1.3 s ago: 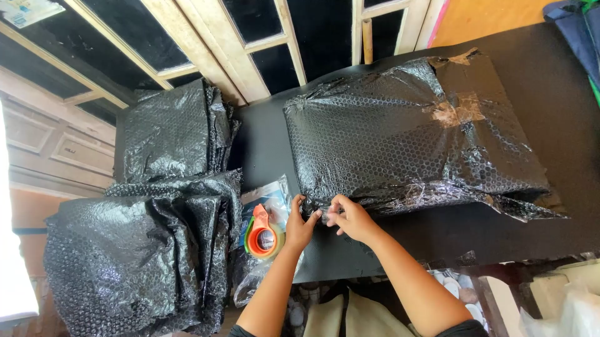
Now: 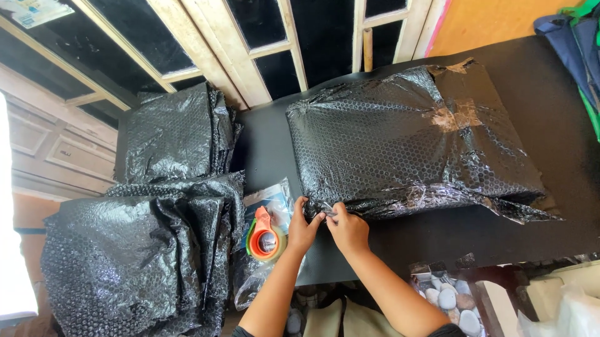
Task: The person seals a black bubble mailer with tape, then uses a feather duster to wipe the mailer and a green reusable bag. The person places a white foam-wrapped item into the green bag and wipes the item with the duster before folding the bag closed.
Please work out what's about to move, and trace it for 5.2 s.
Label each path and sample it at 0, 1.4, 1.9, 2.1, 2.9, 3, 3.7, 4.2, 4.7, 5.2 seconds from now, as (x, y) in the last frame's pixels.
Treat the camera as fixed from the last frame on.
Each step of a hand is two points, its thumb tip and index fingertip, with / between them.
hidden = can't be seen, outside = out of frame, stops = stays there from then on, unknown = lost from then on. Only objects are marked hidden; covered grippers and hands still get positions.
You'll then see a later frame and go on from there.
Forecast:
black bubble mailer package: (412, 142) (413, 141) (421, 137) (422, 140) (432, 139) (432, 139) (432, 141) (425, 142) (431, 135) (422, 137)
piece of clear tape: (327, 210) (327, 194) hidden hidden hidden hidden hidden hidden hidden hidden
left hand: (323, 213)/(307, 197) (333, 212)/(310, 202) (333, 216)/(324, 192) (330, 218)/(321, 191) (401, 211)/(389, 188) (457, 218)/(462, 195) (516, 213)/(513, 215) (494, 202)/(492, 198) (505, 191)/(515, 173) (488, 193)/(496, 187)
right hand: (329, 220)/(337, 213) (330, 194)/(336, 192) (335, 213)/(332, 193) (336, 211)/(331, 189) (572, 207)/(580, 205) (551, 207)/(559, 204) (510, 214)/(501, 199) (512, 200)/(515, 192) (509, 187)/(514, 183) (505, 191)/(513, 181)

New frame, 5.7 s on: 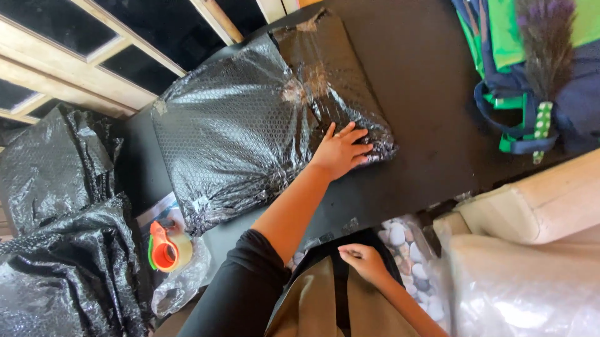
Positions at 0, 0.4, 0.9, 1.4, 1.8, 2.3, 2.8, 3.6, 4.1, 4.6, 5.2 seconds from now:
black bubble mailer package: (269, 122) (272, 127) (273, 131) (272, 132) (267, 136) (267, 131) (264, 131) (266, 127) (266, 120) (265, 113) (273, 132)
feather duster with green handle: (546, 56) (546, 56) (546, 56) (546, 56) (546, 56) (546, 56) (546, 56) (546, 56) (546, 56) (546, 56) (557, 30)
piece of clear tape: (326, 238) (326, 238) (320, 245) (317, 253) (319, 273) (375, 193) (364, 152) (362, 140) (365, 138) hidden hidden
left hand: (364, 157)/(372, 146) (361, 158)/(369, 150) (359, 157)/(367, 150) (357, 158)/(368, 150) (358, 157)/(369, 149) (360, 159)/(368, 151) (367, 167)/(364, 153) (361, 150)/(352, 142) (367, 155)/(362, 132) (364, 165)/(361, 134) (220, 195)/(187, 189)
right hand: (342, 253)/(338, 251) (315, 255)/(321, 245) (315, 249)/(320, 249) (316, 262)/(315, 264) (327, 275)/(325, 276) (379, 192)/(388, 188) (368, 156)/(377, 152) (369, 138)/(377, 139) (370, 138)/(367, 129) (413, 114)/(434, 81) (533, 109)/(550, 92)

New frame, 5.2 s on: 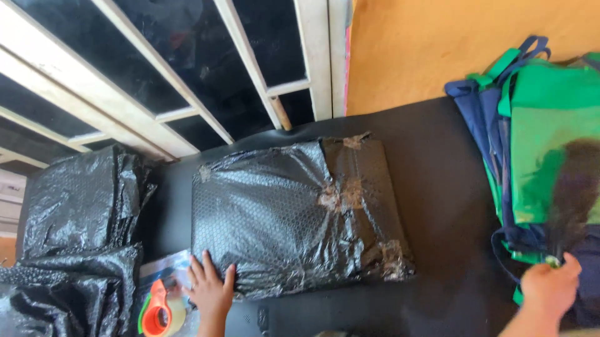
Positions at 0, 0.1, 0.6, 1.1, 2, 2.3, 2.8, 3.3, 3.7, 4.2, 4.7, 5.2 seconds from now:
feather duster with green handle: (574, 204) (571, 214) (394, 166) (266, 208) (231, 221) (289, 191) (305, 214) (309, 234) (305, 233) (345, 218) (397, 188) (409, 186)
left hand: (233, 268)/(203, 253) (234, 269)/(204, 255) (221, 267)/(207, 248) (237, 286)/(210, 252) (231, 277)/(207, 251) (234, 275)/(204, 252) (297, 275)/(274, 246) stops
right hand: (551, 269)/(567, 257) (534, 268)/(552, 257) (427, 263)/(453, 260) (318, 234)/(323, 227) (301, 266)/(298, 256) (336, 239)/(335, 227) (381, 243)/(377, 234) (389, 249)/(382, 241) (393, 260)/(384, 251) (438, 264)/(430, 251) (460, 257)/(455, 245) (465, 254)/(461, 241)

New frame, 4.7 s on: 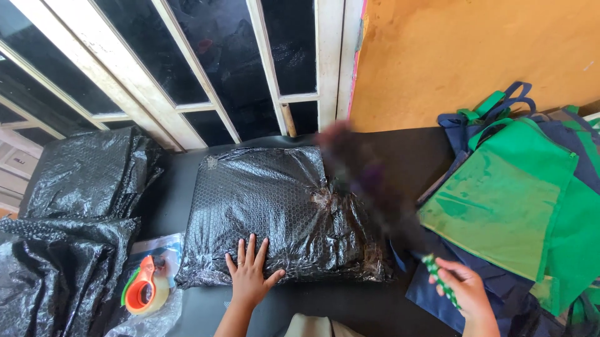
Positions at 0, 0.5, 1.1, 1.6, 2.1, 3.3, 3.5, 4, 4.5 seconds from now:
black bubble mailer package: (284, 217) (286, 216) (284, 218) (287, 215) (288, 218) (283, 209) (283, 190) (289, 191) (287, 203)
feather duster with green handle: (386, 201) (397, 201) (452, 212) (448, 225) stops
left hand: (284, 271)/(266, 240) (285, 270)/(267, 239) (261, 268)/(250, 241) (178, 263)/(183, 262) (180, 265)/(185, 264) (163, 230)/(147, 209) (197, 234)/(188, 226) (202, 232)/(191, 225) (198, 256)/(184, 247)
right hand: (438, 272)/(435, 261) (443, 271)/(440, 258) (459, 270)/(467, 264) (391, 265)/(418, 262) (342, 258)/(365, 238) (397, 224)/(413, 211) (378, 231)/(386, 223) (356, 249)/(384, 230) (458, 297)/(471, 283)

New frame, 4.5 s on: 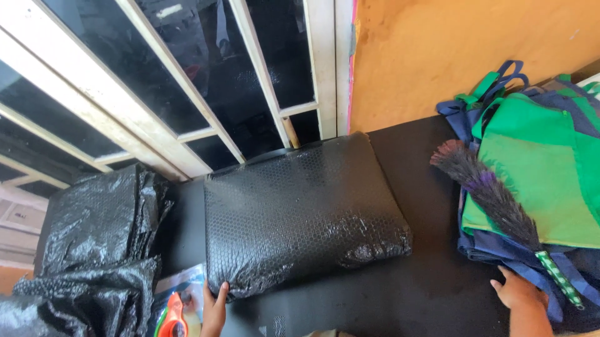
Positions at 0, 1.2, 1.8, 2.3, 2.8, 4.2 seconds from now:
feather duster with green handle: (499, 208) (254, 245) (252, 239) (244, 247) (280, 253) (347, 179)
left hand: (224, 283)/(207, 276) (255, 264)/(236, 254) (253, 261)/(225, 246) (256, 261)/(234, 249) (255, 263)/(243, 273) (255, 261)/(230, 243)
right hand: (490, 278)/(499, 263) (330, 245)/(323, 238) (326, 244)/(321, 236) (317, 246)/(312, 239) (357, 250)/(352, 244) (382, 226)/(385, 217)

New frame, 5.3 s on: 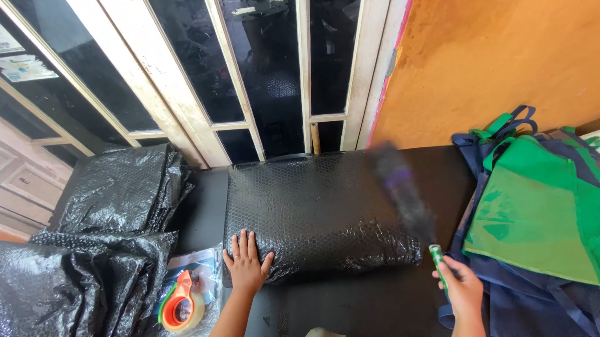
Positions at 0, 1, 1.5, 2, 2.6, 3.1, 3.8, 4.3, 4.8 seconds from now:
black bubble mailer package: (319, 215) (321, 223) (344, 259) outside outside outside hidden hidden hidden
feather duster with green handle: (409, 204) (496, 212) (496, 212) (496, 212) (496, 212) (496, 212) (496, 212) (501, 201) (493, 156)
green reusable bag: (536, 211) (536, 211) (536, 211) (536, 211) (536, 211) (536, 211) (536, 211) (536, 211) (522, 193)
left hand: (272, 254)/(251, 232) (250, 237)/(220, 241) (259, 323)/(231, 314) outside outside outside outside (312, 284)/(313, 282) unknown
right hand: (440, 264)/(443, 258) (438, 212)/(438, 210) unknown

